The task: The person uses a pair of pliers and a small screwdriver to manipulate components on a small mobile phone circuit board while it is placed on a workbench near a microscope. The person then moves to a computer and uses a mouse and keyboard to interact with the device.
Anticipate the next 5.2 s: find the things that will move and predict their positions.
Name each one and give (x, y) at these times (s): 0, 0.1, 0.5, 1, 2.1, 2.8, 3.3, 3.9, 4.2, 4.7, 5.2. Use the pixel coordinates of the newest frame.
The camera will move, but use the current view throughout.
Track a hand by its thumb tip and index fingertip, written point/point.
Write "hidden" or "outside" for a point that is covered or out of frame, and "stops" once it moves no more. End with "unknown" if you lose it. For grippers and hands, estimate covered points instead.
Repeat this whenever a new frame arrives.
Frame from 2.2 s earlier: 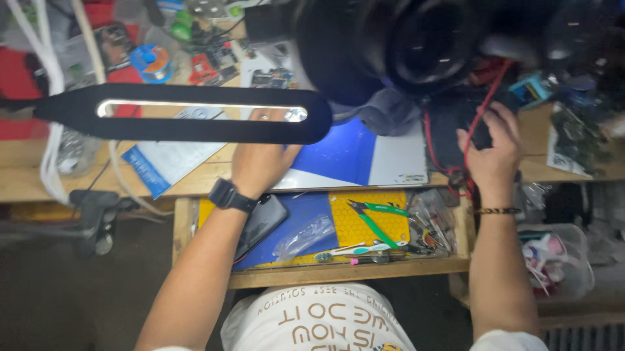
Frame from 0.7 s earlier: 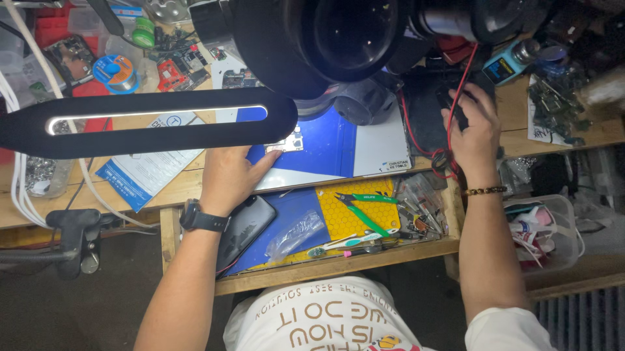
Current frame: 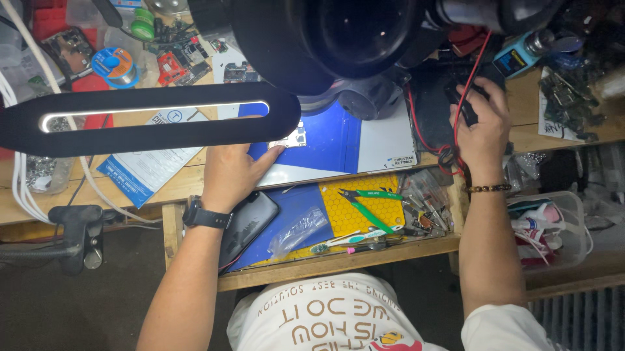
right hand: (453, 107)/(461, 89) (453, 108)/(461, 89) (449, 109)/(459, 91) (449, 109)/(457, 90) (451, 109)/(462, 88) (450, 109)/(462, 84) (449, 109)/(463, 85) (451, 107)/(464, 85) (449, 104)/(469, 82) (455, 102)/(470, 79) (452, 102)/(470, 76)

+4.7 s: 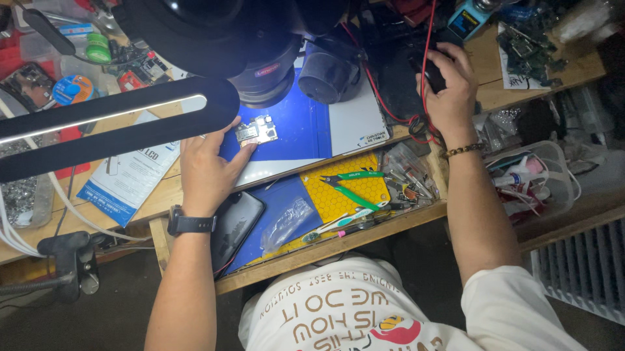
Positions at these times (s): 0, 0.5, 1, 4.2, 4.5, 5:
black computer mouse: (433, 73) (436, 73) (494, 81) (488, 71) (488, 71) (428, 74)
small phone circuit board with silver shields: (256, 131) (257, 132) (238, 135) (264, 131) (254, 129) (257, 130)
left hand: (253, 147)/(236, 119) (252, 147)/(237, 122) (252, 130)/(237, 110) (266, 135)/(249, 112) (259, 146)/(235, 115) (254, 141)/(236, 117)
right hand: (416, 71)/(425, 46) (413, 72)/(424, 43) (451, 64)/(471, 38) unknown

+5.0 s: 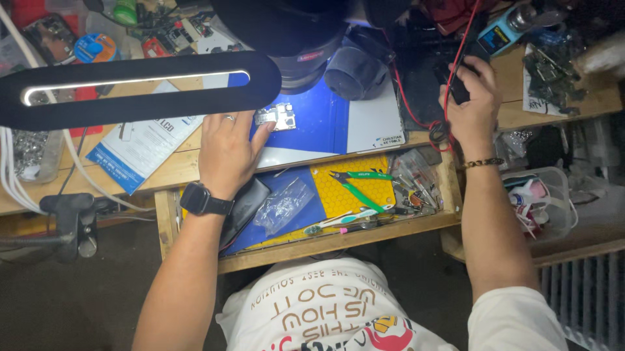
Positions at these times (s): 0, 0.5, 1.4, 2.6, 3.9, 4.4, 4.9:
right hand: (438, 82)/(449, 57) (439, 84)/(448, 62) (441, 87)/(457, 63) (436, 92)/(447, 67) (439, 85)/(450, 66) (441, 85)/(451, 67) (445, 90)/(447, 71)

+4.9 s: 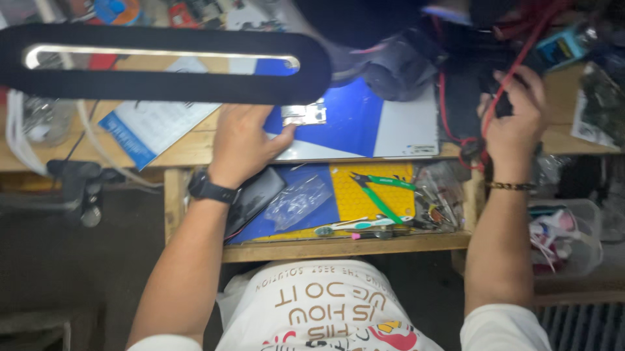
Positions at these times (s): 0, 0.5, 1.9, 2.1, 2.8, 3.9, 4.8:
left hand: (293, 126)/(284, 99) (292, 122)/(285, 100) (285, 117)/(280, 93) stops

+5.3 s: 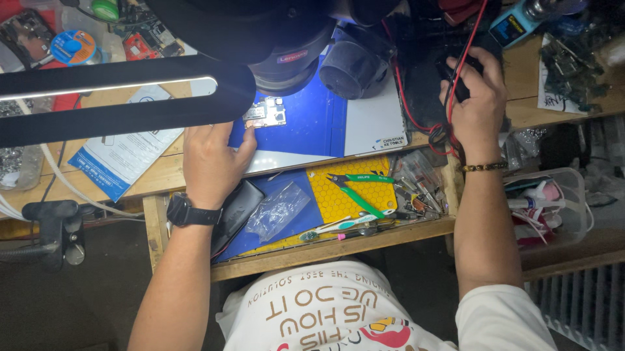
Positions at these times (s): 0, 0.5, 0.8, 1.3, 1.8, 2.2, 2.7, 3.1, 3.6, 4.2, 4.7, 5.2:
left hand: (250, 129)/(241, 107) (250, 129)/(242, 107) (250, 129)/(242, 107) (250, 129)/(242, 108) (250, 129)/(242, 109) (251, 129)/(243, 109) (251, 129)/(244, 109) (251, 130)/(243, 108) (250, 127)/(243, 109) (208, 56)/(196, 43) (213, 50)/(187, 5) (209, 60)/(201, 34)

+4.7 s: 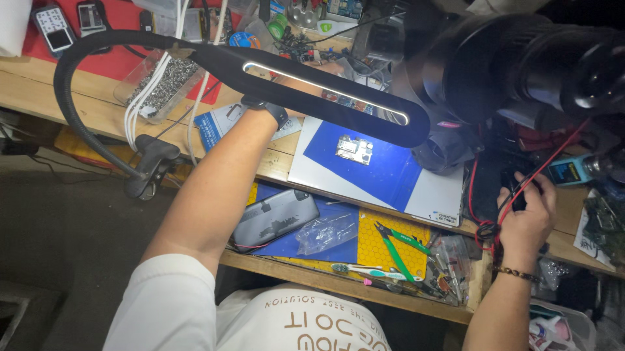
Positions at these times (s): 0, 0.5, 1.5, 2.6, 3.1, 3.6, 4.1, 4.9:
left hand: (340, 93)/(338, 57) (333, 99)/(338, 80) (336, 120)/(334, 94) (351, 146)/(356, 131) (349, 147)/(354, 133) (350, 146)/(353, 133) (337, 113)/(339, 91) (339, 147)/(340, 122)

